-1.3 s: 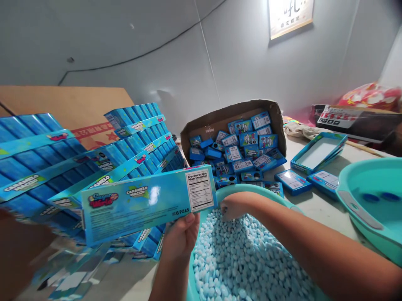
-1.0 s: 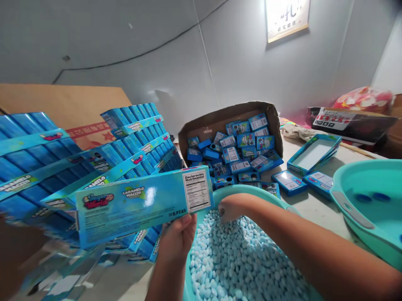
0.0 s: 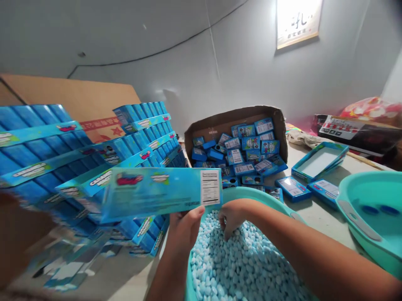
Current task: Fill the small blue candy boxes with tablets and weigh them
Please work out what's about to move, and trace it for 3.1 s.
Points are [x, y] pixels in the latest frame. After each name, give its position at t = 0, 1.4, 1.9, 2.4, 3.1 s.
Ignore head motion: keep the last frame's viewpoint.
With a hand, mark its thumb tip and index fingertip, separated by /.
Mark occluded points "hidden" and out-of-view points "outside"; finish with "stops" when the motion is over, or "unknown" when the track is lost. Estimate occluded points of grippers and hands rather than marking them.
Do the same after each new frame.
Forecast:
long blue cardboard display tray: [162, 193] [322, 131] [320, 147] [313, 154] [313, 154]
small blue candy box with round hole: [230, 182] hidden hidden [226, 167] [210, 178]
left hand: [205, 203]/[199, 182] [313, 151]/[314, 148] [333, 162]/[322, 160] [233, 173]/[230, 164] [212, 182]/[207, 168]

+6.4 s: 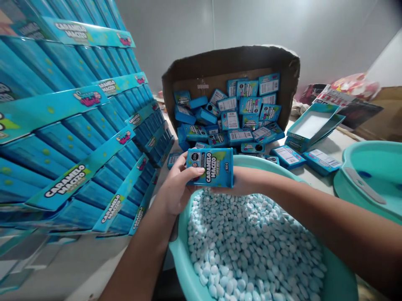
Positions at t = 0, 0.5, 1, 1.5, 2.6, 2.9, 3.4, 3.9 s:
small blue candy box with round hole: [210, 168] [209, 162] [211, 168] [221, 151] [204, 161] [206, 161] [208, 164] [207, 165]
left hand: [208, 168]/[202, 153] [221, 170]/[213, 158] [212, 162]/[213, 153] [198, 153]/[210, 168] [201, 155]/[199, 161] [203, 156]/[202, 160] [193, 153]/[199, 153] [186, 151]/[195, 154]

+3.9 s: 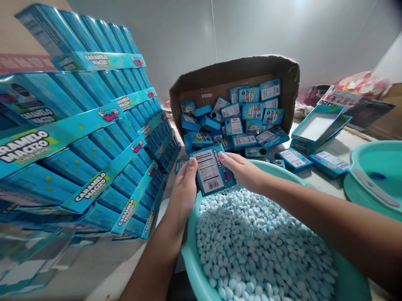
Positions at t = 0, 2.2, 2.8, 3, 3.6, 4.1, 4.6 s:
small blue candy box with round hole: [213, 170] [217, 176] [221, 179] [226, 181] [224, 186] stops
handful of pale blue tablets: hidden hidden [242, 181] [240, 161] [227, 164] [228, 166] [229, 172]
left hand: [193, 158]/[201, 159] [221, 176]/[211, 160] [227, 186]/[222, 169] [231, 191]/[226, 174] [233, 194]/[235, 177] [232, 194]/[233, 178] [232, 195]/[234, 180]
right hand: [216, 152]/[206, 164] [214, 203]/[218, 213] [224, 174]/[227, 178] [224, 145]/[224, 150] [217, 143]/[218, 147] [219, 144]/[220, 149] [217, 148]/[220, 155]

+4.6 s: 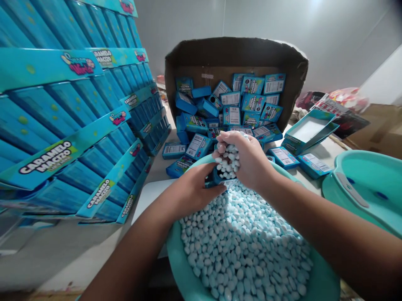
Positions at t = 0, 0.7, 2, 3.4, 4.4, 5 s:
small blue candy box with round hole: [217, 176] [218, 176] [223, 172] [219, 167] [211, 161] [212, 165]
left hand: [225, 185]/[229, 170] [225, 185]/[226, 171] [226, 182]/[226, 168] [223, 176]/[219, 161] [215, 167]/[207, 151] [217, 172]/[209, 154]
right hand: [220, 132]/[221, 141] [218, 141]/[221, 151] [225, 131]/[228, 158] [232, 147]/[230, 146] unknown

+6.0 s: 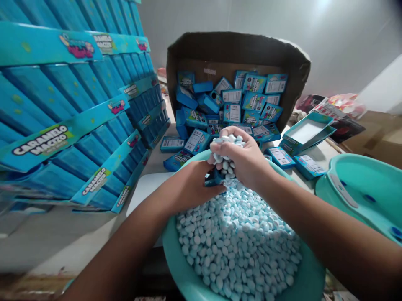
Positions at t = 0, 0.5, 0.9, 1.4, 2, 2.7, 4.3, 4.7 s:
handful of pale blue tablets: [226, 154] [225, 161] [227, 160] [227, 164] [228, 164] [229, 169] hidden hidden
left hand: [225, 186]/[227, 173] [224, 187]/[232, 166] [225, 187]/[231, 165] [224, 185]/[227, 163] [223, 185]/[227, 164] [225, 186]/[229, 165] [223, 177]/[223, 156] [222, 177]/[223, 157]
right hand: [213, 146]/[223, 140] [217, 142]/[228, 139] [225, 132]/[231, 137] [230, 130]/[233, 139] [237, 127]/[234, 139] [240, 118]/[231, 138] [231, 159]/[238, 169] [226, 161]/[235, 174]

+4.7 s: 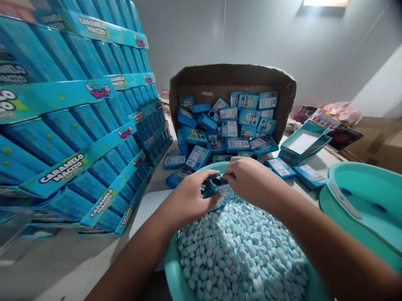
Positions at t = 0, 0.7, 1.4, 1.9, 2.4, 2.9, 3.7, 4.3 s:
small blue candy box with round hole: [216, 189] [213, 189] [218, 189] [216, 191] [218, 191] [216, 192] [216, 191] [163, 163]
left hand: [221, 193]/[221, 173] [221, 193]/[224, 172] [221, 194]/[219, 172] [221, 193]/[220, 174] [222, 193]/[219, 174] [220, 193]/[219, 177] [222, 193]/[217, 181] [162, 165]/[156, 147]
right hand: [225, 177]/[233, 190] [217, 179]/[215, 182] [233, 170]/[226, 174] [217, 174]/[214, 177] [214, 151]/[207, 161] [214, 150]/[198, 157] [224, 146]/[206, 141] [208, 194]/[208, 192]

